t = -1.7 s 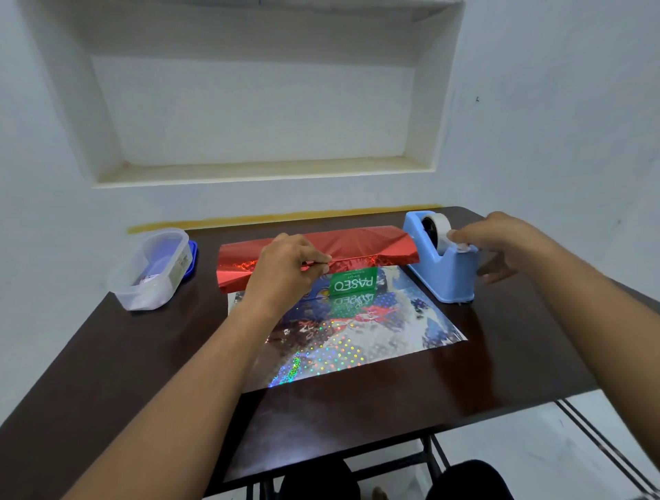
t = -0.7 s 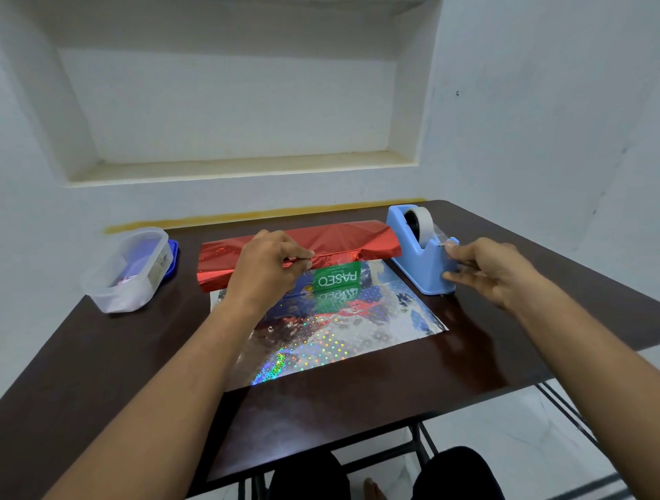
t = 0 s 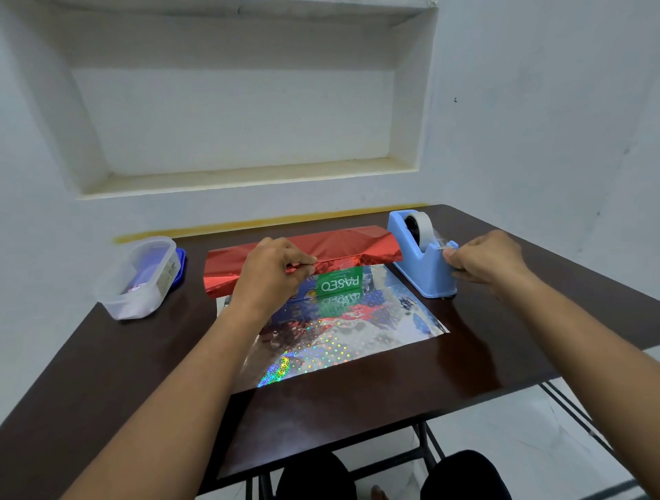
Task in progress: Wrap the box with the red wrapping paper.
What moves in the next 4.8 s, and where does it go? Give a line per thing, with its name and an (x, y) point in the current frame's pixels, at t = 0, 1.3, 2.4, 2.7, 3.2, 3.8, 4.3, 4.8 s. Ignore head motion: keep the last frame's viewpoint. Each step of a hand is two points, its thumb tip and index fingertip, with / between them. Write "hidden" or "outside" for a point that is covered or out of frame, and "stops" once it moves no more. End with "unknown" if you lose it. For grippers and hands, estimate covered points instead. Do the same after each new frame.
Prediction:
box in red foil wrapping paper: (318, 268) (304, 267) stops
piece of clear tape: (443, 245) (305, 270) hidden hidden hidden hidden hidden hidden
piece of clear tape: hidden hidden hidden hidden hidden (434, 228) (440, 240) (442, 246)
left hand: (312, 267)/(315, 257) (291, 275)/(293, 234) (290, 275)/(291, 252) (278, 272)/(279, 263) (267, 274)/(268, 266) stops
right hand: (450, 254)/(458, 263) (308, 270)/(330, 264) (304, 267)/(330, 268) (306, 272)/(310, 258) (399, 238)/(390, 241) (434, 228)/(431, 231) (446, 254)/(443, 247) (442, 261)/(446, 266)

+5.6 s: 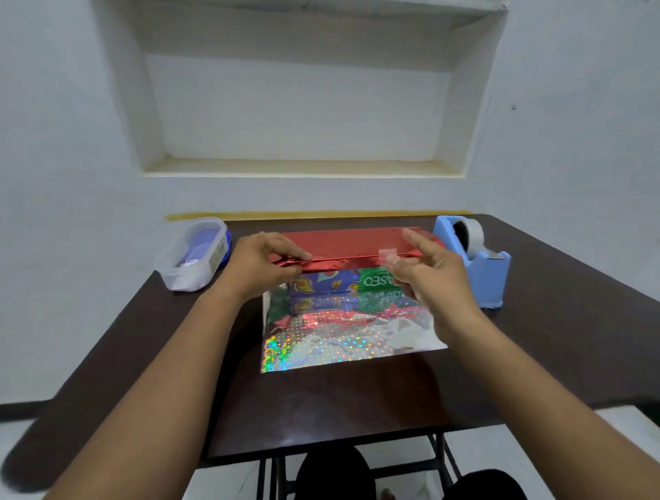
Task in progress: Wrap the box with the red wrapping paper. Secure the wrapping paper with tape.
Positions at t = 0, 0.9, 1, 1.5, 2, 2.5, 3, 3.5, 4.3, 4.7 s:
box in red foil wrapping paper: (345, 265) (349, 254) (350, 252) (350, 254) (351, 252) (356, 265) (357, 266) (353, 257) (367, 278) (330, 278)
left hand: (299, 271)/(310, 255) (294, 273)/(303, 255) (304, 270)/(304, 254) (294, 270)/(304, 256) (310, 267)/(320, 255) (330, 330)/(334, 325) (344, 273)/(335, 255) (317, 232)/(309, 231) (332, 211)/(329, 200) (342, 243)/(351, 232)
right hand: (387, 261)/(400, 233) (305, 267)/(333, 269) (304, 271)/(335, 273) (307, 280)/(332, 285) (325, 277)/(353, 284) (350, 339)/(351, 315) (380, 255)/(374, 236) (393, 221)/(387, 216) (360, 239)/(346, 240) (349, 282)/(337, 256)

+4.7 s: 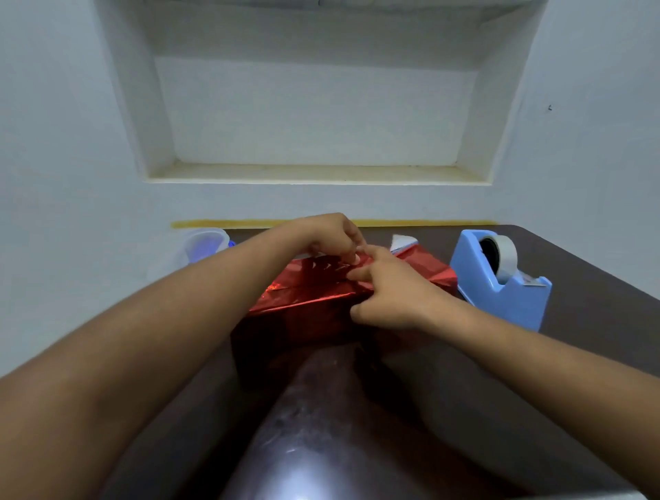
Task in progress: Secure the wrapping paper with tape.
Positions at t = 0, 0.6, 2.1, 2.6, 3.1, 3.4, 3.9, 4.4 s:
box in red foil wrapping paper: (338, 301) (352, 292) (352, 287) (358, 286) (356, 284) stops
left hand: (353, 260)/(363, 248) (356, 274)/(358, 263) (326, 269)/(324, 275) (360, 291)/(355, 260) (357, 293)/(346, 260) (352, 291)/(341, 261) (349, 291)/(344, 253) (346, 290)/(344, 253)
right hand: (359, 309)/(346, 276) (368, 301)/(383, 277) (382, 303)/(386, 266) (380, 303)/(385, 265) (400, 304)/(412, 260) (400, 302)/(402, 270) (390, 306)/(377, 266) (383, 305)/(391, 259)

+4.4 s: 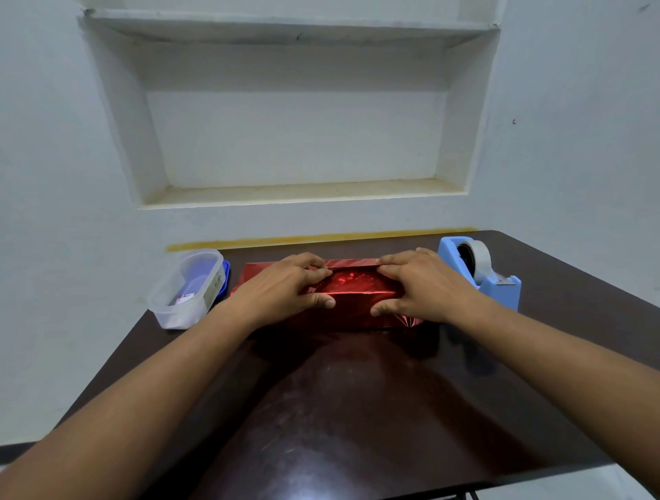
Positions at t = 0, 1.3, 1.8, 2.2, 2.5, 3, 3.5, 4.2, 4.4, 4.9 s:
piece of clear tape: hidden hidden hidden hidden hidden hidden hidden (499, 265) (496, 263) (502, 281)
left hand: (335, 300)/(331, 265) (313, 312)/(311, 276) (316, 307)/(310, 282) (316, 305)/(311, 276) (362, 292)/(342, 269) (360, 296)/(349, 277) stops
right hand: (370, 311)/(376, 268) (387, 303)/(373, 269) (389, 307)/(390, 266) (400, 297)/(394, 268) (402, 297)/(391, 271) (405, 295)/(396, 270) (475, 258)/(470, 254) (489, 257)/(481, 259) (502, 257)/(491, 251) (502, 287)/(507, 290)

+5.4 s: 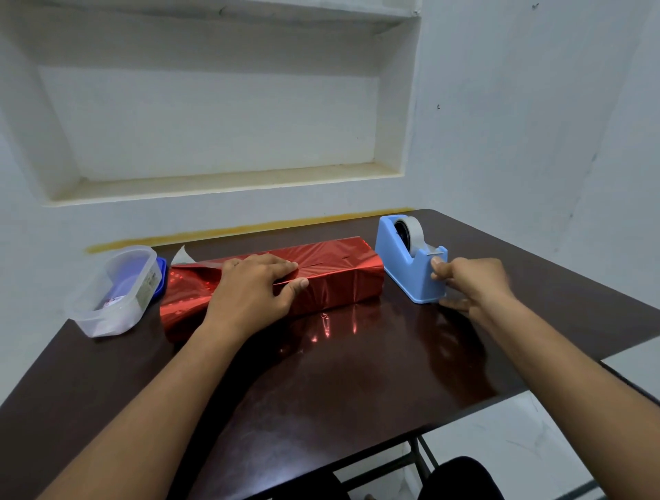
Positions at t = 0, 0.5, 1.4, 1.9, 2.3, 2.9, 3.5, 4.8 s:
piece of clear tape: (434, 256) (436, 269) (298, 259) (301, 263) (303, 268) stops
left hand: (307, 278)/(297, 268) (308, 277)/(295, 267) (307, 276)/(272, 222) (305, 275)/(289, 252) (305, 274)/(296, 261) stops
right hand: (428, 272)/(440, 273) (435, 266)/(437, 273) (305, 258)/(316, 262) (304, 261)/(314, 264) (304, 264)/(313, 266) (308, 268)/(317, 265) (310, 267)/(323, 262) (318, 266)/(331, 258)

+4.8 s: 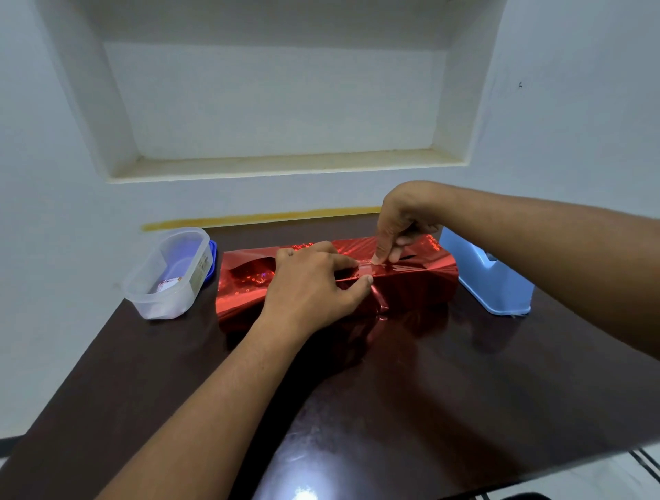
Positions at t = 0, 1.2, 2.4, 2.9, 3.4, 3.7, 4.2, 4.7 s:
piece of clear tape: (367, 268) (392, 244) hidden hidden hidden hidden hidden hidden
left hand: (374, 270)/(360, 258) (373, 270)/(359, 258) (364, 277)/(345, 243) (324, 288)/(311, 261) (321, 288)/(306, 257) stops
right hand: (380, 263)/(397, 255) (399, 230)/(400, 230) (360, 270)/(361, 260) (352, 289)/(347, 246) (350, 289)/(339, 257) (352, 289)/(340, 253) (456, 237)/(445, 232) (499, 239)/(510, 259)

